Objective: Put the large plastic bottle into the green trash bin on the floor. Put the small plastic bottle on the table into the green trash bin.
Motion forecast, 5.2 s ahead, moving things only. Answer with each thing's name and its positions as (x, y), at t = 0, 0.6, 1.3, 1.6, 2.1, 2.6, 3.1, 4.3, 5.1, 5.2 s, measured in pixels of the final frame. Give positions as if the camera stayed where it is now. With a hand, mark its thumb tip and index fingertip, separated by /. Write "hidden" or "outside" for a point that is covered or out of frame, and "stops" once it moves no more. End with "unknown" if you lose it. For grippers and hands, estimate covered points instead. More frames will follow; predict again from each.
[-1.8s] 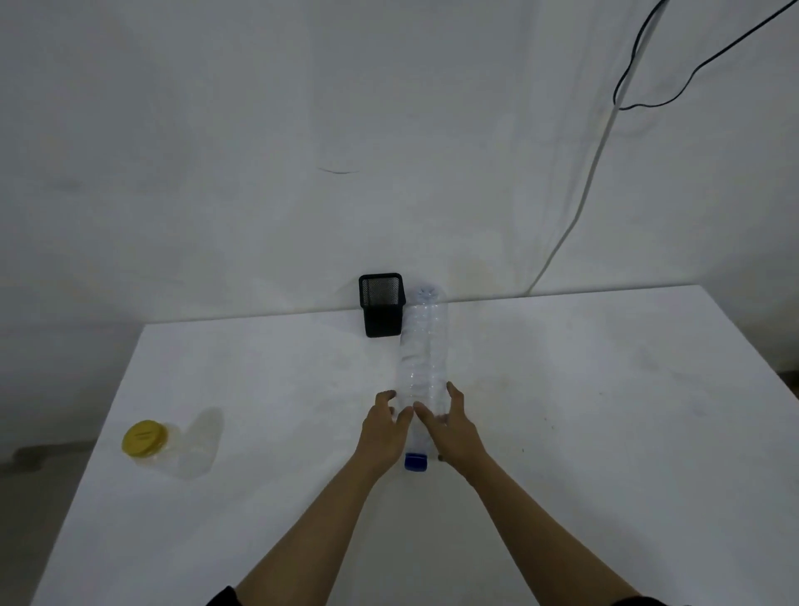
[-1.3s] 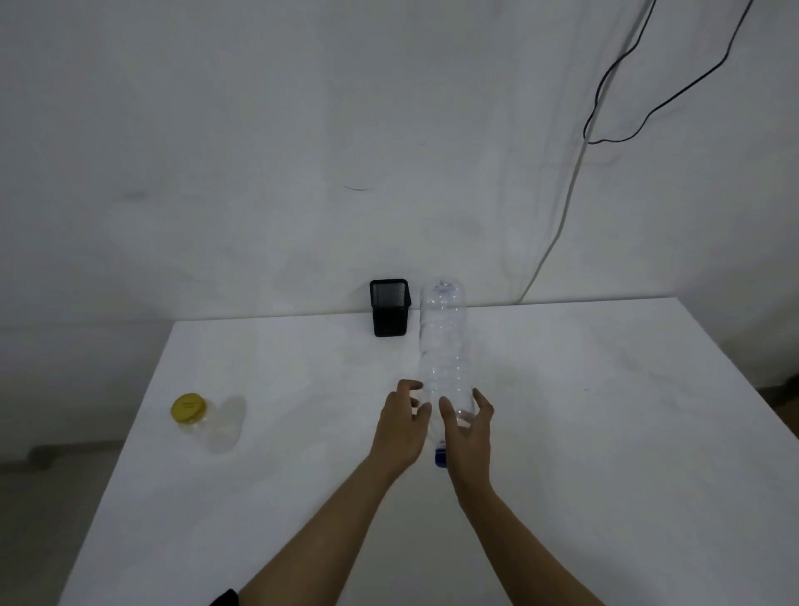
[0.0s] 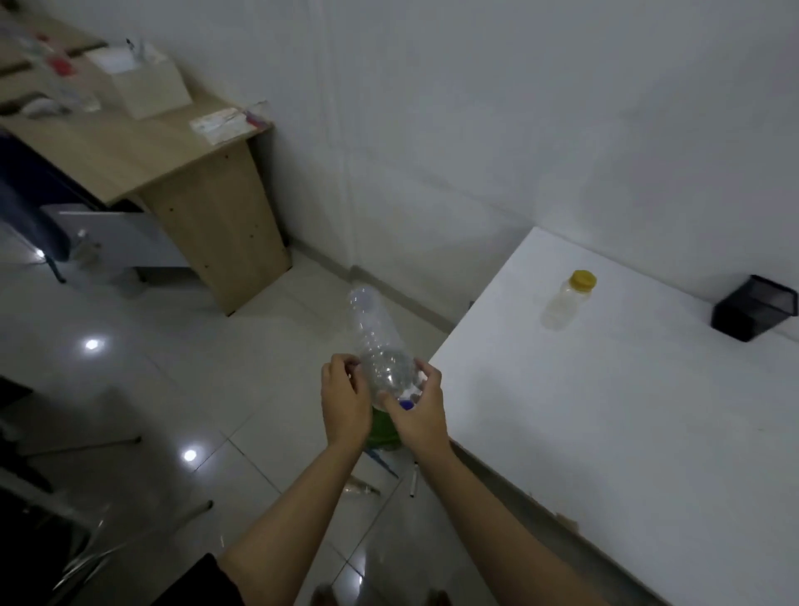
large clear bottle with blue cap: (381, 347) (379, 402) (376, 411) (367, 412) stops
small bottle with yellow cap: (568, 300) (568, 300) (568, 300) (568, 300) (568, 300) (568, 300) (569, 305) (347, 351) (370, 372) (359, 376)
left hand: (354, 365)/(358, 360) (343, 368)/(348, 360) (348, 360)/(353, 349) (356, 359)/(361, 349) (403, 334)/(410, 324) (571, 317)/(546, 266) (580, 309)/(576, 281) (352, 355)/(344, 332) (361, 378)/(361, 353) (358, 382)/(358, 358)
right hand: (376, 394)/(412, 358) (356, 381)/(382, 393) (365, 365)/(392, 371) (366, 358)/(394, 360) (415, 333)/(416, 330) (568, 330)/(575, 328) (579, 330)/(595, 322) (354, 367)/(369, 358) (379, 391)/(387, 381) (378, 399)/(386, 388)

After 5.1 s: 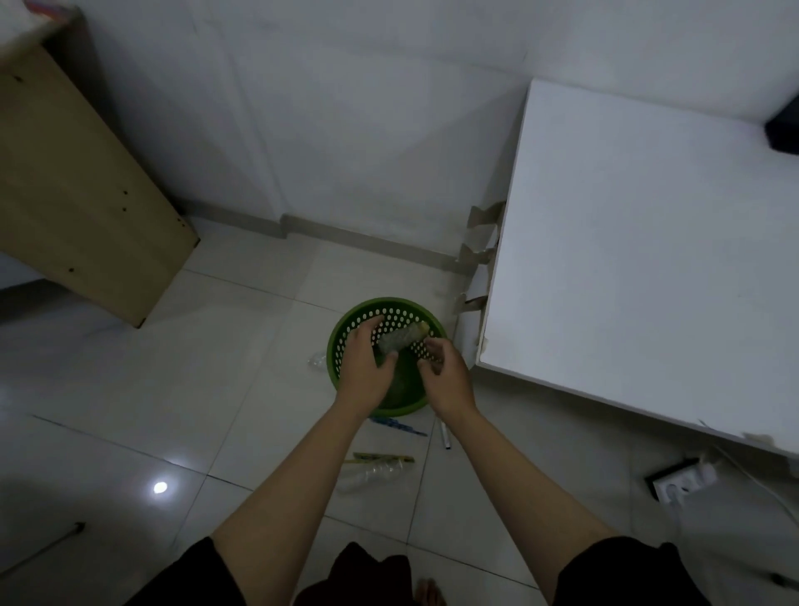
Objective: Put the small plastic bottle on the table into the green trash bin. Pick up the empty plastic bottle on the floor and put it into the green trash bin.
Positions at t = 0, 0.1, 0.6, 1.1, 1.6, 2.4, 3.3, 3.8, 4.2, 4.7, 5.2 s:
small bottle with yellow cap: (402, 337) (390, 348) (390, 348) hidden hidden hidden hidden hidden hidden hidden hidden
small clear bottle with white neck: (372, 475) (372, 475) (372, 475) (372, 475) (372, 475) (372, 475) (376, 466) (362, 450) (313, 393) (395, 350) (416, 352)
left hand: (393, 351)/(378, 316) (393, 358)/(378, 324) (413, 451)/(397, 414) (386, 484)/(377, 458) (375, 490)/(368, 466) (375, 489)/(371, 468) (373, 483)/(364, 460) (359, 484)/(350, 457) (314, 448)/(287, 432) (377, 429)/(370, 405) (356, 448)/(345, 424)
right hand: (423, 359)/(425, 341) (428, 370)/(429, 352) (450, 445)/(450, 427) (424, 467)/(426, 453) (416, 470)/(417, 459) (420, 465)/(418, 459) (392, 450)/(394, 451) (375, 441)/(378, 451) (335, 422)/(343, 426) (401, 389)/(413, 383) (377, 414)/(375, 412)

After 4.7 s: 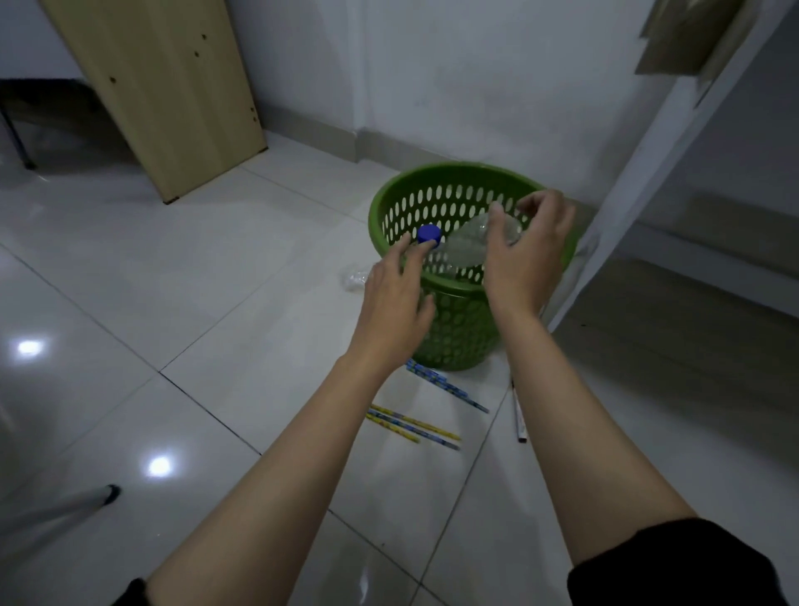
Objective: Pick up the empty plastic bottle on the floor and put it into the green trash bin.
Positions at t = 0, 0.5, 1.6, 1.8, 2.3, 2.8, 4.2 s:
small clear bottle with white neck: (474, 241) (502, 267) (502, 267) (502, 267) (502, 267) hidden hidden
crumpled bottle with green cap: (356, 277) (356, 277) (356, 277) (356, 277) (365, 272) (319, 292) (369, 212)
left hand: (429, 294)/(430, 240) (382, 326)/(374, 280) (340, 304)/(349, 279) (335, 288)/(341, 258) (344, 307)/(353, 283) (336, 324)/(339, 299) (363, 184)/(375, 188)
right hand: (500, 202)/(522, 208) (448, 214)/(442, 224) (379, 329)/(385, 332) (371, 334)/(375, 334) (365, 342)/(369, 339) (361, 335)/(365, 331) (344, 230)/(394, 183)

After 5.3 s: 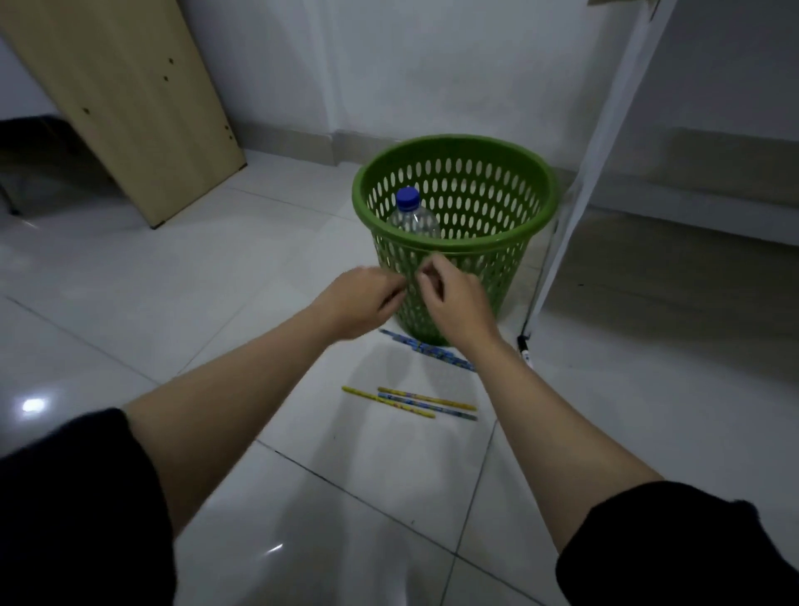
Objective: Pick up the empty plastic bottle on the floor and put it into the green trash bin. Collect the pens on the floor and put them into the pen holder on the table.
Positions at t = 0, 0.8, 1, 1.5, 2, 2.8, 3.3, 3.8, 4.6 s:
yellow pencil: (388, 402) (388, 402) (385, 410) (382, 377) (379, 370) (375, 393) (404, 392) (397, 393) (437, 398)
yellow pencil: (427, 399) (427, 399) (429, 393) (423, 389) (416, 385) (412, 390) (537, 375) (525, 386) (439, 405)
blue pencil: (427, 406) (427, 406) (427, 406) (417, 396) (438, 359) (380, 382) (406, 386) (396, 388) (434, 399)
white marker with black cap: (527, 356) (527, 356) (527, 356) (527, 356) (527, 356) (527, 356) (527, 356) (521, 377) (439, 393)
left hand: (405, 288)/(400, 292) (390, 400)/(407, 388) (387, 408)/(399, 395) (401, 374)/(394, 381) (405, 328)/(400, 363) (393, 362)/(396, 372) (419, 365)/(425, 376) (409, 369)/(418, 379) (434, 364)/(431, 374)
right hand: (421, 274)/(423, 279) (446, 403)/(445, 397) (447, 412)/(449, 404) (415, 388)/(430, 393) (447, 372)/(440, 385) (427, 395)/(421, 381) (526, 372)/(530, 356) (507, 372)/(516, 363) (437, 355)/(426, 372)

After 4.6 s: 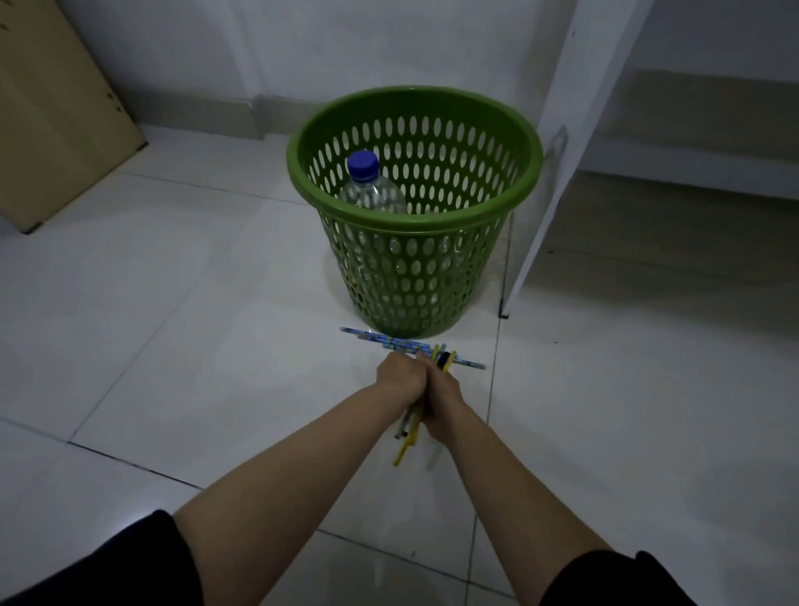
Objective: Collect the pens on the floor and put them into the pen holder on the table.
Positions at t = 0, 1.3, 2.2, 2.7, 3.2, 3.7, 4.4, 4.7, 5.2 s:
yellow pencil: (421, 400) (452, 385) (467, 379) (489, 409) (447, 381) (491, 402) (661, 227) hidden hidden
yellow pencil: (424, 409) (458, 383) (474, 371) (494, 402) (453, 381) (496, 395) (655, 265) hidden hidden
blue pencil: (416, 400) (446, 372) (458, 359) (483, 391) (459, 390) (497, 398) hidden hidden hidden
white marker with black cap: (423, 395) (446, 373) (464, 365) (492, 400) (491, 399) (490, 398) hidden hidden hidden
bunch of blue patterned pencils: (409, 346) (409, 346) (401, 352) (401, 390) (400, 367) (429, 381) (592, 237) hidden hidden
left hand: (414, 364)/(410, 374) (374, 360)/(380, 332) (376, 356)/(387, 332) (364, 376)/(371, 364) (409, 343)/(417, 367) (438, 358)/(449, 371) (549, 159)/(613, 201) unknown
right hand: (416, 352)/(404, 371) (434, 373)/(426, 350) (445, 360)/(440, 338) (443, 412)/(457, 402) (428, 393)/(432, 407) (464, 369)/(457, 372) (543, 131)/(541, 174) unknown

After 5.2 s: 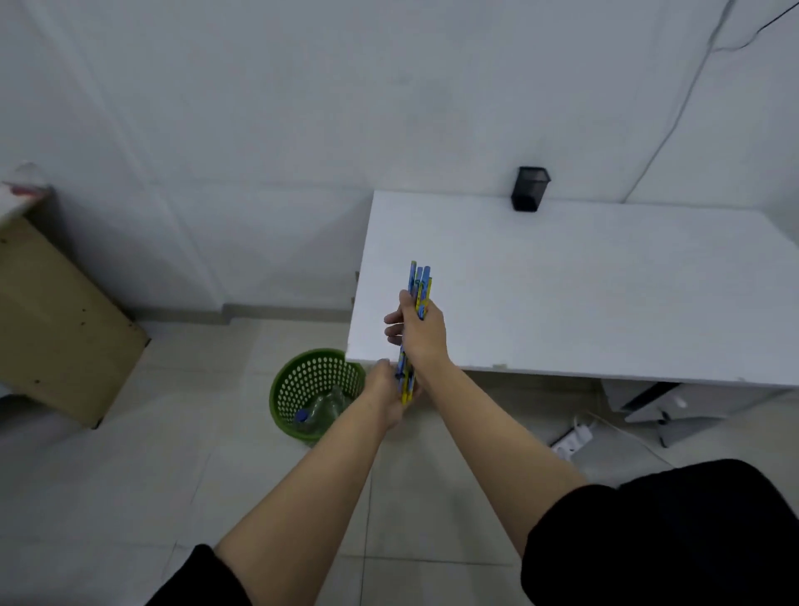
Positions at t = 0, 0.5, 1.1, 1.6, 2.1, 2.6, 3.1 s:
yellow pencil: (416, 337) (522, 279) (552, 208) (566, 162) (565, 130) (549, 146) hidden
yellow pencil: (419, 340) (524, 282) (556, 211) (570, 163) (567, 132) (552, 147) hidden
blue pencil: (415, 331) (522, 275) (554, 207) (568, 161) (566, 130) (551, 145) hidden
bunch of blue patterned pencils: (411, 331) (522, 275) (553, 207) (567, 161) (566, 130) (550, 145) (546, 153)
left hand: (390, 362)/(418, 366) (476, 297)/(501, 302) (524, 231)/(537, 229) (544, 180)/(555, 185) (534, 156)/(535, 161) (525, 164)/(528, 169) (526, 160)/(529, 163)
right hand: (404, 293)/(398, 309) (522, 236)/(517, 260) (548, 180)/(550, 196) (564, 141)/(566, 152) (561, 119)/(561, 127) (544, 140)/(545, 140) (539, 148)/(540, 147)

